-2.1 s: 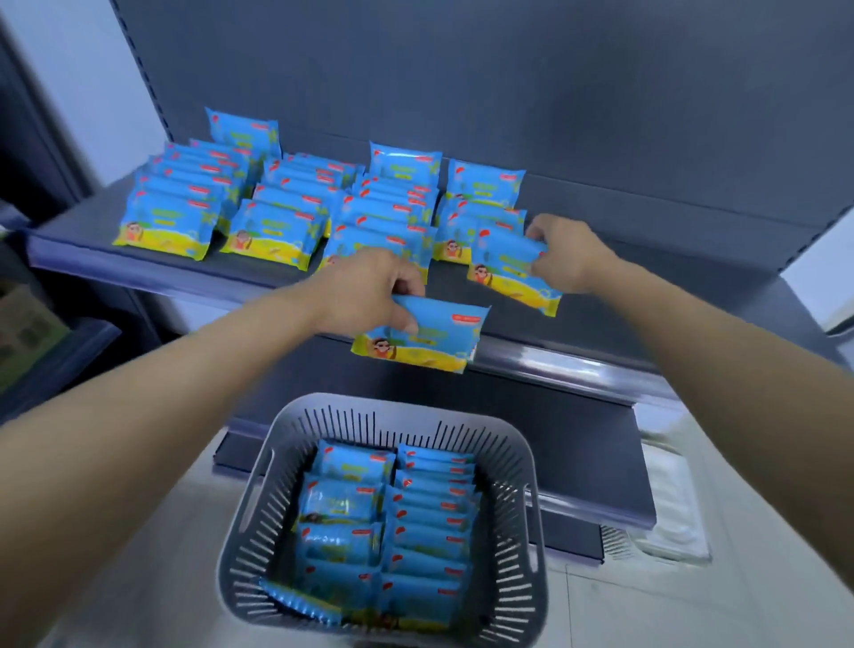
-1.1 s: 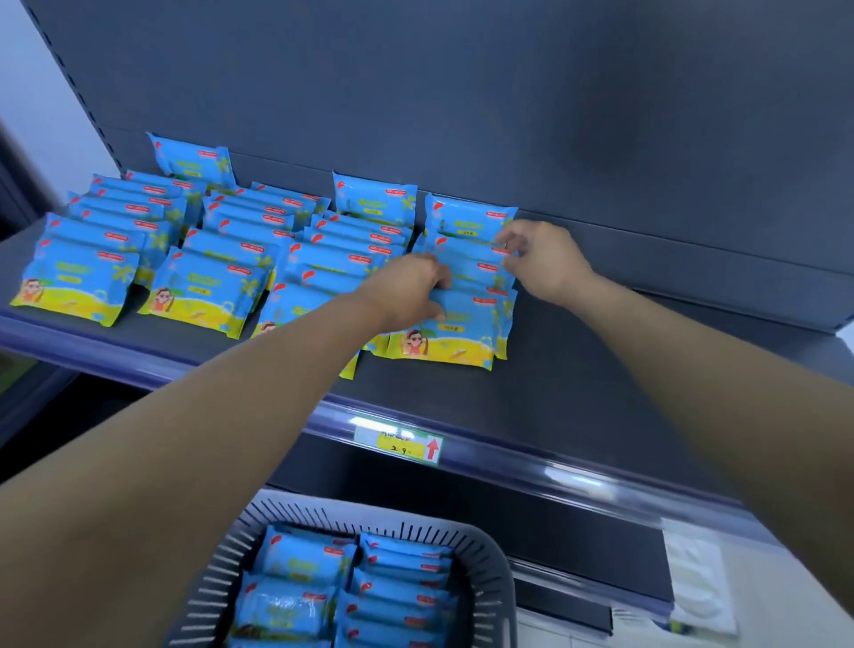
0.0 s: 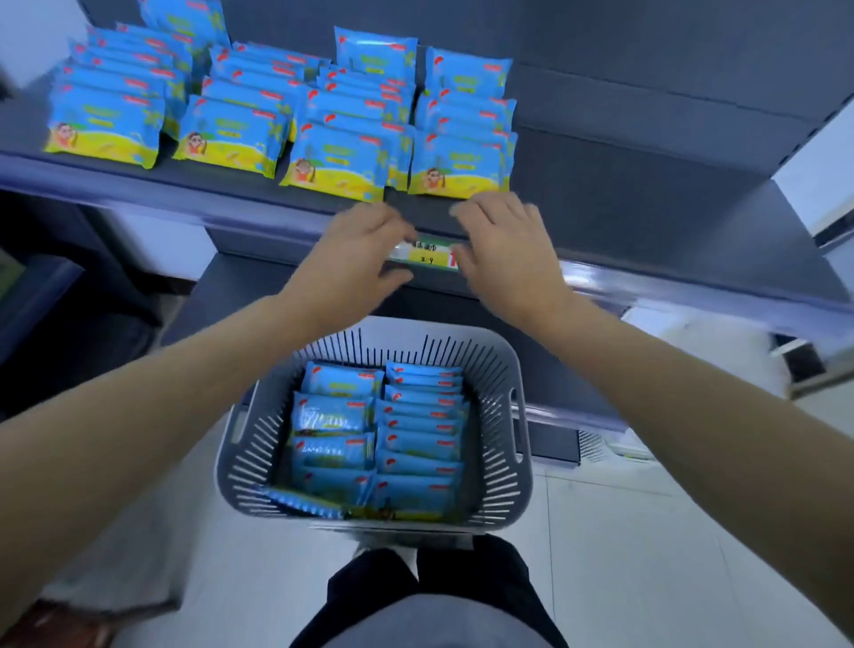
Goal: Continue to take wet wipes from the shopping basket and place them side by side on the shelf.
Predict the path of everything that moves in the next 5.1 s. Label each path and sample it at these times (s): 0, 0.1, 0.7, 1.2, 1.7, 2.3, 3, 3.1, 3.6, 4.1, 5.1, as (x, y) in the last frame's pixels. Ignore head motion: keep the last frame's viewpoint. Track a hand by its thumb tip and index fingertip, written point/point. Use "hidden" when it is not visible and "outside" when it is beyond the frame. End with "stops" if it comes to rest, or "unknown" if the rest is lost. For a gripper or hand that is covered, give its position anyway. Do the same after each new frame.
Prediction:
blue and yellow wet wipes pack: hidden hidden (405, 446) (408, 446) (420, 445) (499, 188) (478, 146) (480, 147) (498, 168) stops
blue and yellow wet wipes pack: (331, 414) (331, 414) (331, 414) (335, 417) (333, 421) (407, 240) (442, 166) (441, 169) (461, 178) (457, 184) (457, 184)
left hand: (403, 276)/(405, 240) (382, 327)/(384, 295) (333, 440)/(338, 416) (324, 463)/(328, 450) (324, 419)/(323, 403) (397, 239)/(397, 222) (434, 155)/(434, 147) (439, 160)/(437, 150) (457, 161)/(461, 126) (448, 45)/outside (364, 354)/(370, 321)
right hand: (464, 253)/(462, 223) (443, 302)/(438, 278) (427, 432)/(422, 415) (434, 434)/(429, 419) (441, 429)/(435, 430) (516, 164)/(500, 145) (487, 149)/(484, 127) (484, 152)/(486, 126) (516, 118)/(511, 101) (522, 36)/outside (410, 372)/(403, 347)

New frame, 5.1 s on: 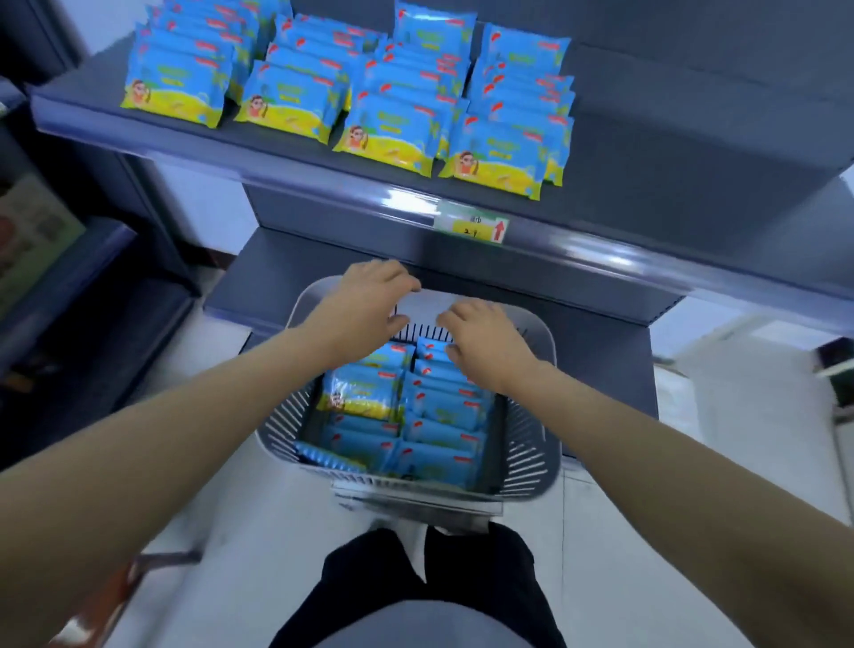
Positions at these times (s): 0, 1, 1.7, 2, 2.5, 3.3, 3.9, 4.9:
blue and yellow wet wipes pack: (447, 405) (435, 396) (621, 95) (688, 48) (635, 70) (655, 37) stops
blue and yellow wet wipes pack: (362, 393) (371, 397) (559, 185) (654, 113) (615, 128) (621, 102) (609, 96) (609, 96)
left hand: (405, 317)/(413, 286) (343, 384)/(354, 369) (537, 182)/(529, 161) (641, 106)/(643, 90) (621, 111)/(617, 97) (606, 87)/(621, 38) (624, 1)/outside (366, 375)/(372, 337)
right hand: (447, 340)/(440, 317) (462, 388)/(453, 369) (645, 100)/(630, 74) (702, 60)/(688, 44) (632, 84)/(624, 70) (685, 42)/(673, 37) outside (452, 380)/(444, 357)

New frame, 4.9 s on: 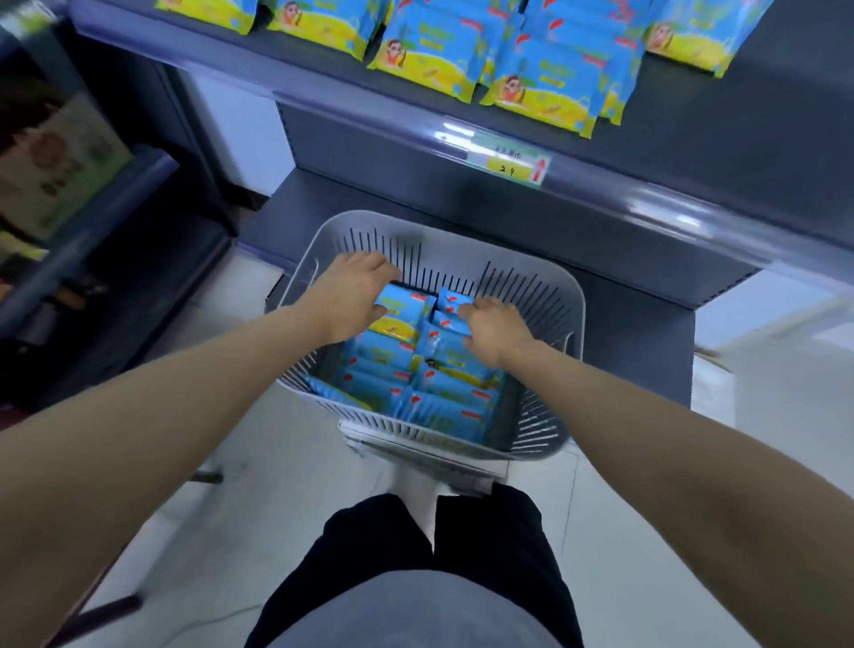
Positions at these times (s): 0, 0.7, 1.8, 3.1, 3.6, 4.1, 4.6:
blue and yellow wet wipes pack: (452, 307) (490, 306) (667, 100) (739, 14) (707, 34) stops
blue and yellow wet wipes pack: hidden (451, 305) (572, 207) (716, 41) (680, 82) stops
left hand: (380, 312)/(390, 274) (432, 331)/(443, 304) (545, 197)/(542, 178) (702, 24)/outside outside outside (503, 163)/(518, 98)
right hand: (469, 330)/(464, 306) (526, 305)/(518, 280) (726, 76)/(703, 48) outside outside outside (560, 152)/(574, 97)

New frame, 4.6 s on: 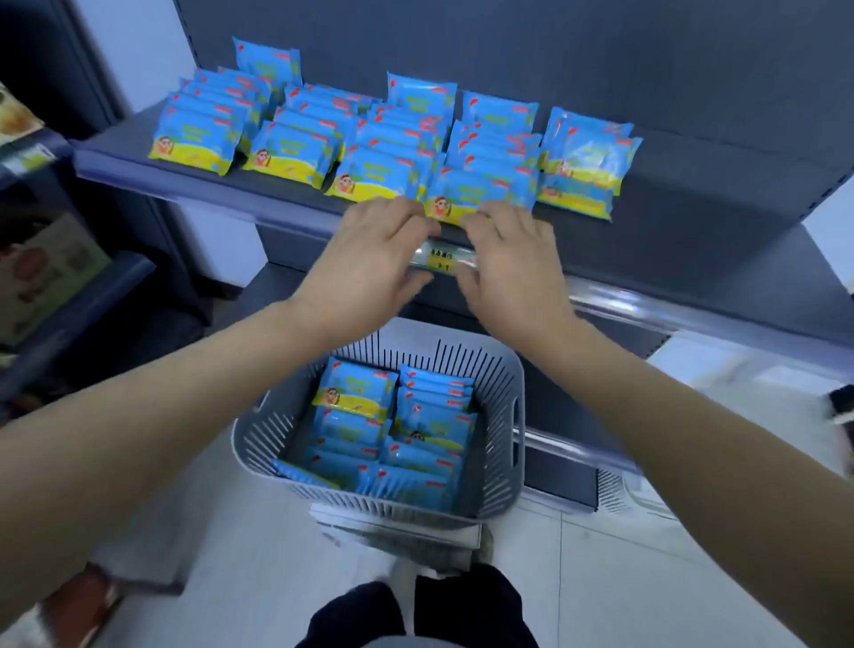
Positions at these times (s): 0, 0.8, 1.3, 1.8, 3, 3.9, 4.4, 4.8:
blue and yellow wet wipes pack: (434, 425) (434, 425) (420, 420) (440, 334) (611, 212) (593, 185) stops
blue and yellow wet wipes pack: (356, 389) (356, 389) (360, 401) (345, 420) (554, 247) (585, 212) (575, 216) (575, 216)
left hand: (422, 277)/(428, 232) (346, 391)/(354, 361) (343, 394)/(350, 372) (332, 396)/(340, 392) (532, 249)/(529, 230) (580, 197)/(581, 177) (579, 136)/(584, 105) (548, 83)/(548, 37)
right hand: (465, 266)/(471, 227) (440, 436)/(437, 407) (451, 423)/(443, 409) (472, 329)/(456, 313) (622, 199)/(610, 171) (619, 150)/(606, 143) (629, 101)/(632, 76) (592, 67)/(605, 26)

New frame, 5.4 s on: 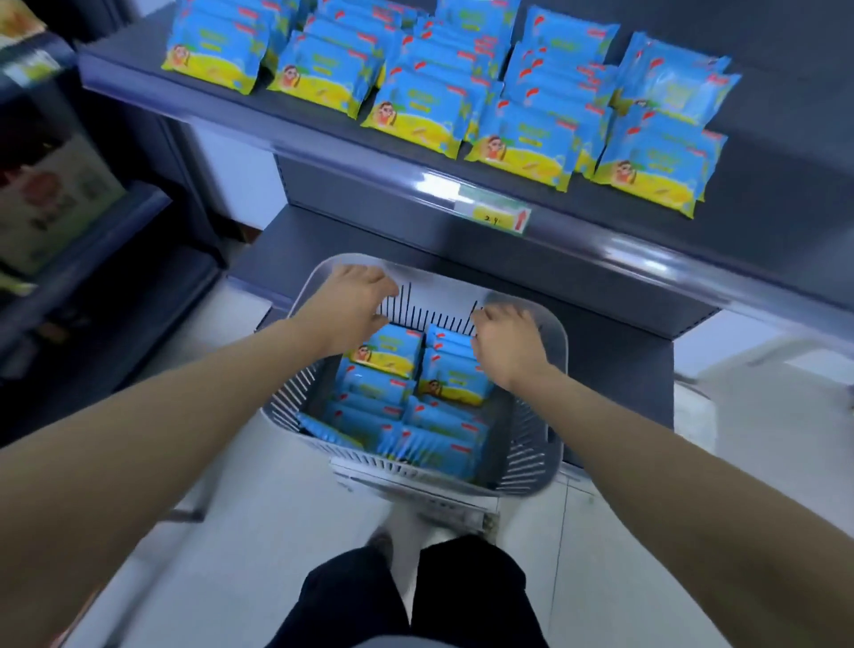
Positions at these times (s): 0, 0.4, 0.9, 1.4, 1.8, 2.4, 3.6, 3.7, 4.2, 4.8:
blue and yellow wet wipes pack: (454, 378) (454, 378) (443, 383) (457, 357) (620, 224) (689, 178) (696, 120) stops
blue and yellow wet wipes pack: (388, 349) (388, 349) (393, 352) (388, 355) (516, 267) (657, 166) (648, 189) stops
left hand: (385, 316)/(392, 289) (374, 347)/(382, 321) (370, 352)/(384, 316) (364, 343)/(375, 326) (491, 254)/(503, 240) (632, 157)/(642, 140) (638, 104)/(657, 47) (639, 84)/(649, 22) (487, 179)/(482, 120) (373, 341)/(376, 317)
right hand: (481, 336)/(477, 321) (461, 381)/(457, 359) (470, 391)/(467, 363) (493, 349)/(482, 337) (664, 209)/(640, 196) (696, 173)/(714, 161) (720, 68)/(728, 30) (701, 63)/(715, 22) (508, 175)/(517, 142) (459, 359)/(456, 339)

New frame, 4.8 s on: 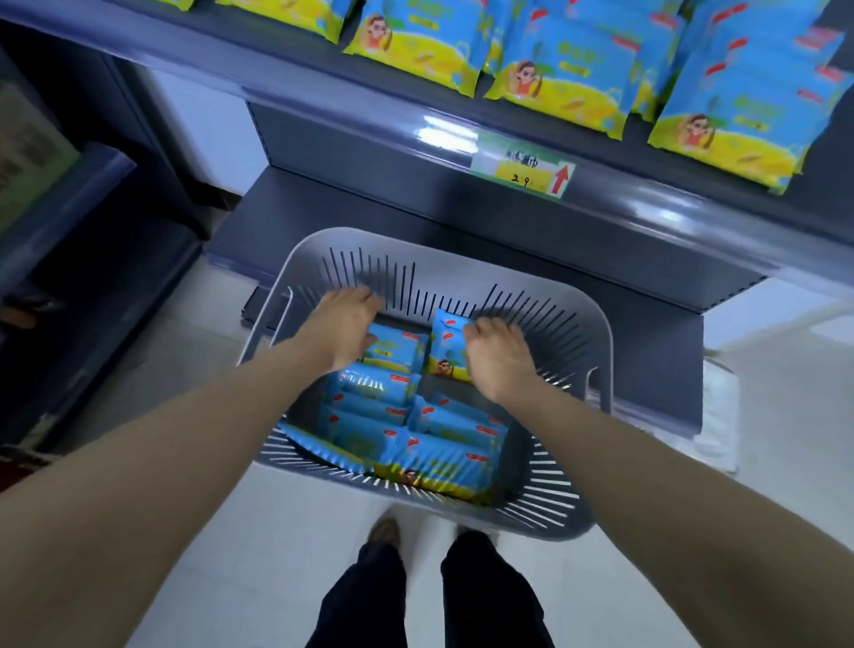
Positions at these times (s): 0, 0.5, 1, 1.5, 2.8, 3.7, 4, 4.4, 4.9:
blue and yellow wet wipes pack: (451, 351) (450, 377) (453, 377) (619, 231) outside outside stops
blue and yellow wet wipes pack: (392, 347) (392, 350) (392, 356) (540, 243) outside outside stops
left hand: (373, 333)/(376, 304) (361, 349)/(372, 316) (359, 347)/(366, 332) (499, 232)/(499, 192) outside outside outside outside (373, 327)/(376, 287)
right hand: (476, 351)/(471, 327) (477, 385)/(478, 355) (485, 381)/(475, 370) (660, 203)/(629, 188) outside outside outside outside (466, 320)/(464, 293)

